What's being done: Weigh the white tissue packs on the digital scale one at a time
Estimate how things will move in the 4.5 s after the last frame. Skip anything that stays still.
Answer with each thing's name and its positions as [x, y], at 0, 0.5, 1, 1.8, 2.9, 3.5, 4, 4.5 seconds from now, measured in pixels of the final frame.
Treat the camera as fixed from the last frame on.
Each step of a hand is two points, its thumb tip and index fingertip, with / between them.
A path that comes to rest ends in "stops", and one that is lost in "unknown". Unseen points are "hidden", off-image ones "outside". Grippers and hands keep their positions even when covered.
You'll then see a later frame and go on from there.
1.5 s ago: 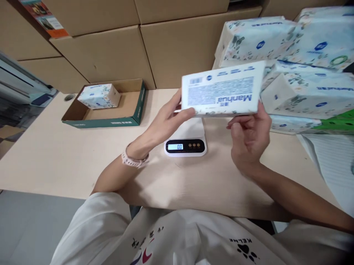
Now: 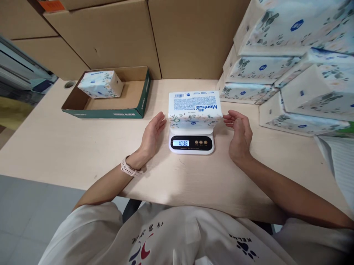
white Manhua tissue pack: [194, 110] [194, 110] [194, 110] [194, 109] [119, 78] [122, 80] stops
white Manhua tissue pack: [322, 91] [322, 91] [322, 91] [322, 91] [322, 91] [322, 91] [322, 91] outside
right hand: [236, 117]/[226, 113] [237, 117]/[225, 113] [234, 117]/[223, 114] [212, 125]/[207, 114] [133, 90]/[138, 91] [137, 104]/[135, 96] unknown

